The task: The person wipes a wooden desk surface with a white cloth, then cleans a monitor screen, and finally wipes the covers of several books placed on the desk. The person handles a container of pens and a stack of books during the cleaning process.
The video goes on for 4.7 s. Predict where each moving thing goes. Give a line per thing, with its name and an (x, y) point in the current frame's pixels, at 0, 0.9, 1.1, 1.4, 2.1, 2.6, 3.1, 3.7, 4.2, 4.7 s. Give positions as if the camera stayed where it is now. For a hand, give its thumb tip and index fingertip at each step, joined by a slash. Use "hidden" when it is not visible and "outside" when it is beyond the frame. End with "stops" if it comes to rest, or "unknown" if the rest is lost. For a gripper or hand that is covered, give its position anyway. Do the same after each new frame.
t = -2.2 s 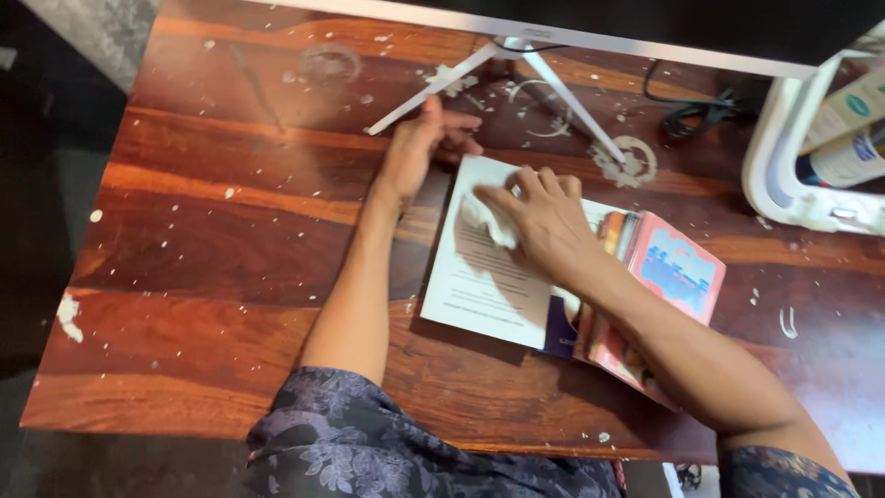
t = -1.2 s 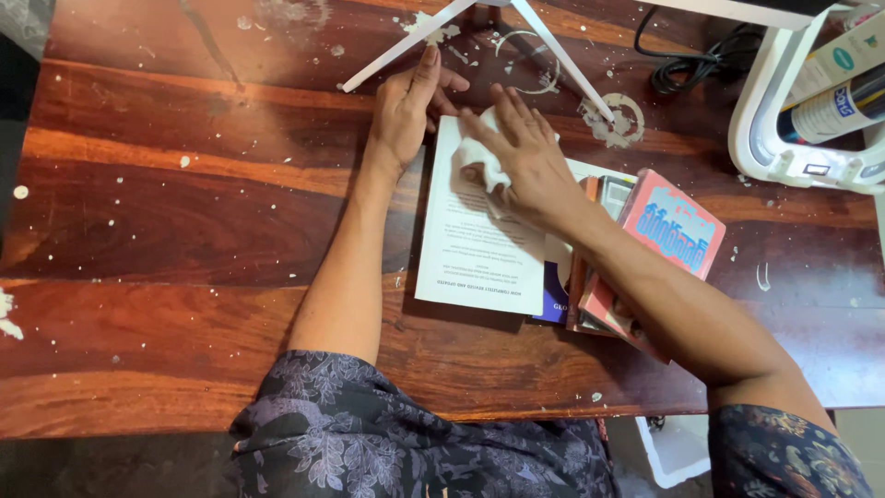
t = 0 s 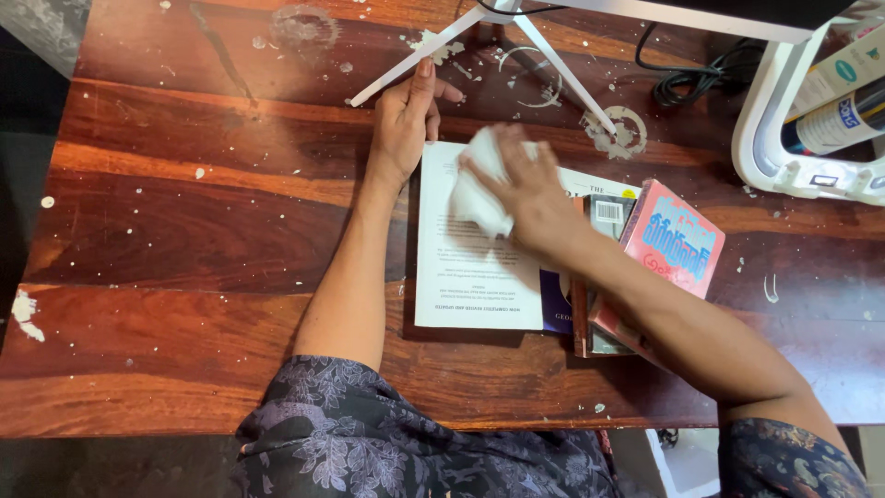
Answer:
gold and white paperback book (The Personal MBA): (478, 237) (475, 236) (475, 236) (473, 225) (476, 191) (467, 190) (488, 175) (439, 219) (449, 230) (445, 235)
white cloth: (483, 184) (476, 214) (492, 197) (456, 282) (542, 138) (530, 141) (534, 136) (583, 105) (504, 154) (481, 185)
left hand: (424, 65)/(455, 102) (420, 64)/(457, 98) (421, 64)/(457, 97) (415, 62)/(454, 91) (422, 57)/(421, 70) (402, 120)/(371, 109) (489, 141)/(471, 128) (489, 223)/(497, 154) (363, 223)/(361, 198) (361, 225)/(359, 188)
right hand: (494, 230)/(452, 164) (508, 231)/(443, 210) (500, 233)/(450, 182) (503, 299)/(404, 292) (531, 151)/(533, 114) (511, 168)/(513, 108) (523, 159)/(515, 111) (585, 111)/(601, 55) (503, 183)/(488, 121) (448, 238)/(438, 172)

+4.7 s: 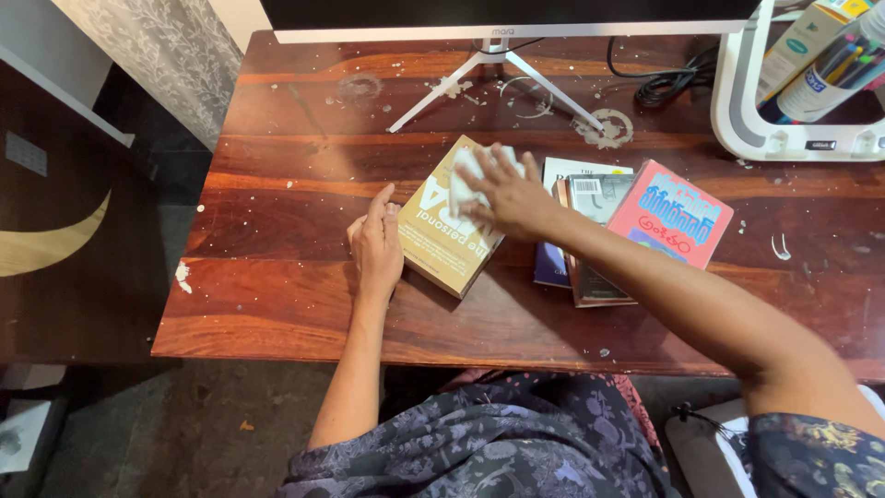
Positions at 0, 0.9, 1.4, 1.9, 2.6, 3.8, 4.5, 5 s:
gold and white paperback book (The Personal MBA): (454, 217) (474, 191) (463, 206) (455, 210) (454, 213) (453, 212) (461, 211) (462, 213)
white cloth: (480, 180) (473, 191) (485, 169) (471, 169) (425, 219) (486, 159) (466, 240) (468, 186)
left hand: (391, 209)/(391, 187) (412, 211)/(409, 201) (406, 208)/(405, 205) (394, 210)/(402, 199) (370, 203)/(391, 188) (399, 204)/(405, 197) (396, 200)/(405, 198) (391, 200)/(402, 193)
right hand: (458, 222)/(447, 175) (491, 197)/(491, 178) (453, 200)/(454, 157) (442, 204)/(447, 161) (438, 263)/(410, 225) (493, 198)/(482, 160) (516, 267)/(469, 238) (488, 218)/(461, 200)

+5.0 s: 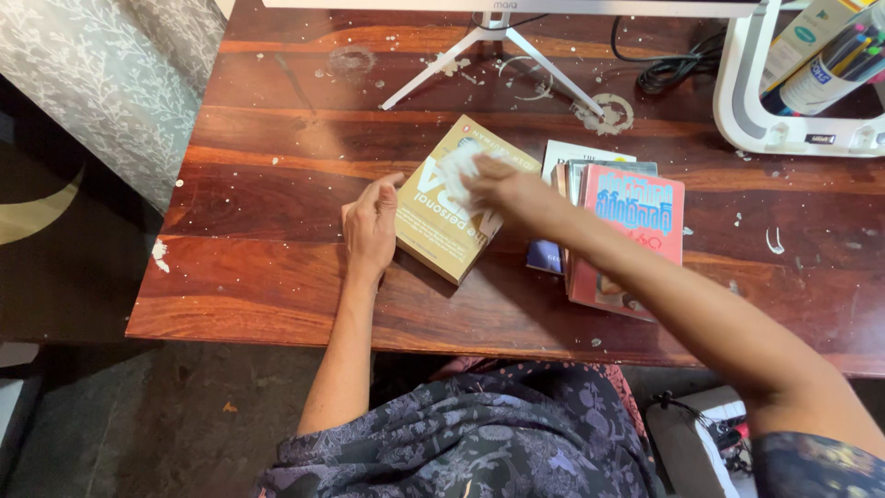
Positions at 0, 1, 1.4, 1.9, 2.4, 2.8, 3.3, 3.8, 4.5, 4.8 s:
gold and white paperback book (The Personal MBA): (462, 199) (463, 197) (462, 179) (434, 207) (439, 209) (446, 214) (444, 213) (443, 209) (444, 209) (442, 216)
white cloth: (467, 172) (429, 262) (502, 171) (502, 159) (466, 234) (479, 145) (392, 201) (446, 222) (465, 209) (428, 155)
left hand: (389, 184)/(399, 177) (388, 191)/(389, 190) (411, 193)/(404, 194) (395, 190)/(383, 171) (383, 192)/(381, 182) (391, 192)/(391, 184) (351, 192)/(350, 154) (362, 184)/(393, 178) (383, 187)/(391, 179) (365, 183)/(383, 172)
right hand: (487, 205)/(461, 185) (458, 304)/(430, 276) (535, 182)/(521, 160) (513, 187)/(501, 163) (471, 269)/(460, 245) (495, 155)/(485, 137) (429, 244)/(385, 225) (451, 271)/(421, 236) (459, 252)/(436, 229) (428, 199)/(409, 164)

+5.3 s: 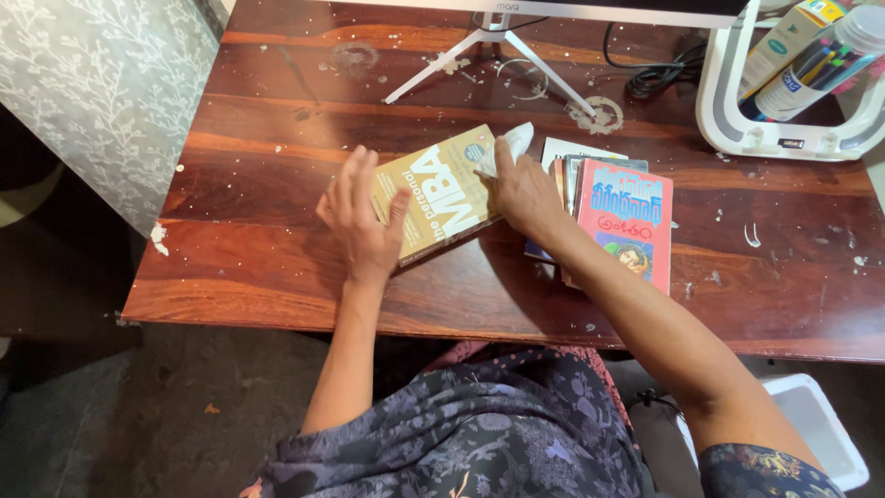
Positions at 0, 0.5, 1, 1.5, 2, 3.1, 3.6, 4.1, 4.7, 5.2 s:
gold and white paperback book (The Personal MBA): (433, 196) (410, 210) (414, 210) (444, 213) stops
white cloth: (507, 148) (482, 185) (432, 151) (429, 144) (426, 138) (449, 245) (423, 205) (407, 176) (456, 205) (453, 126)
left hand: (407, 189)/(373, 158) (445, 202)/(415, 168) (418, 195)/(401, 164) (429, 201)/(370, 166) (437, 203)/(378, 162) (397, 190)/(389, 169) (368, 183)/(377, 159) (343, 185)/(350, 149) (416, 192)/(389, 158) (415, 193)/(398, 166)
right hand: (483, 176)/(503, 137) (468, 223)/(474, 175) (422, 180)/(424, 148) (448, 181)/(465, 120) (416, 137)/(431, 133) (472, 266)/(448, 237) (428, 231)/(408, 198) (401, 210)/(389, 172) (455, 233)/(456, 189) (443, 157)/(458, 112)

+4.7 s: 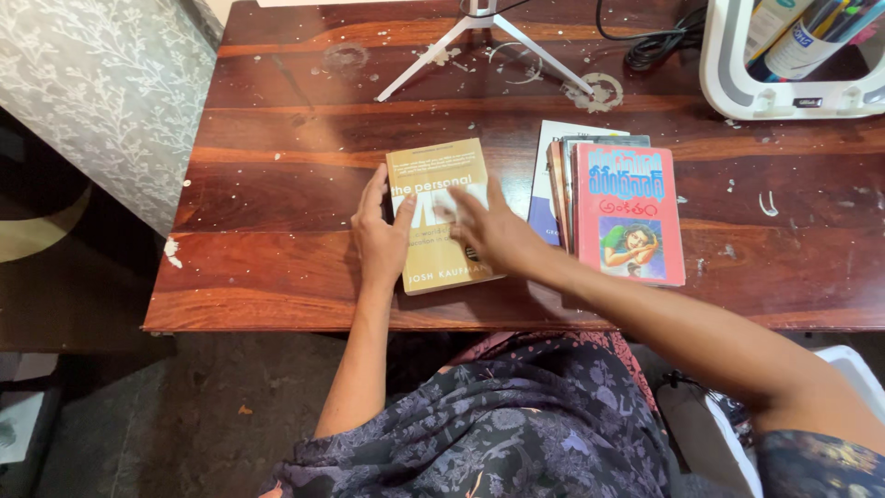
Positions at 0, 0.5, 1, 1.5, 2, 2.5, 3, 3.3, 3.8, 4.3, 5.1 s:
gold and white paperback book (The Personal MBA): (445, 216) (445, 217) (450, 221) (448, 224) (449, 215) (432, 204) (434, 218) (438, 215) (438, 215) (422, 222) (418, 229)
white cloth: (454, 203) (445, 123) (438, 138) (454, 238) (422, 294) (482, 249) (432, 202) (421, 186) (465, 187) (459, 161) (376, 213)
left hand: (412, 194)/(382, 163) (411, 195)/(393, 170) (404, 195)/(401, 177) (405, 201)/(388, 172) (415, 182)/(395, 158) (375, 204)/(345, 194) (398, 168)/(388, 140) (394, 168)/(387, 139) (388, 179)/(378, 147) (384, 219)/(348, 203) (343, 214)/(343, 199)
right hand: (455, 232)/(453, 187) (438, 156)/(449, 109) (432, 154)/(446, 129) (457, 263)/(448, 217) (440, 318)/(408, 285) (517, 257)/(476, 216) (432, 228)/(420, 184) (417, 211)/(406, 173) (451, 212)/(452, 167) (463, 184)/(465, 150) (391, 221)/(375, 188)

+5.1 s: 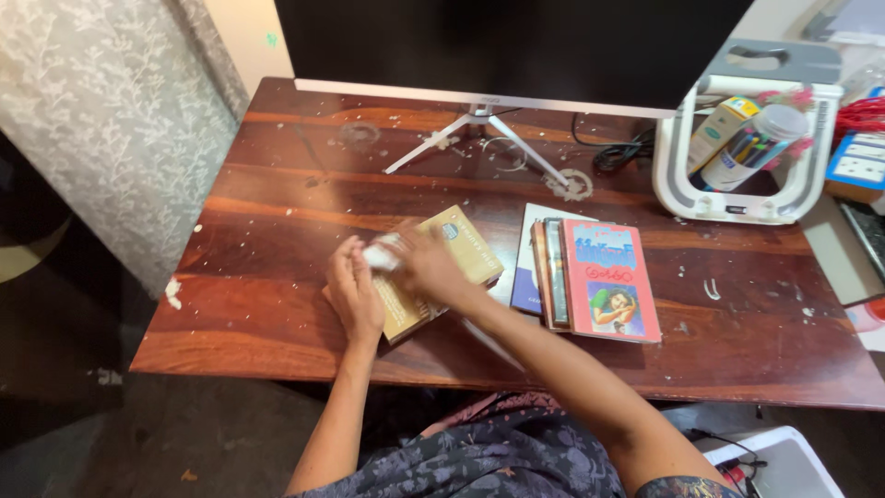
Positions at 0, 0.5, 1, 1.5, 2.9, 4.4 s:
gold and white paperback book (The Personal MBA): (423, 273) (417, 271) (428, 260) (424, 264) (408, 321) (439, 305)
white cloth: (383, 255) (445, 210) (450, 290) (462, 296) (435, 288) (390, 259)
left hand: (359, 252)/(358, 238) (365, 253)/(359, 236) (368, 248)/(367, 237) (355, 247)/(348, 231) (434, 381)/(441, 316) (362, 266)/(370, 252)
right hand: (395, 264)/(385, 233) (447, 228)/(453, 195) (458, 310)/(444, 269) (491, 305)/(462, 271) (449, 299)/(452, 266) (406, 283)/(380, 259)

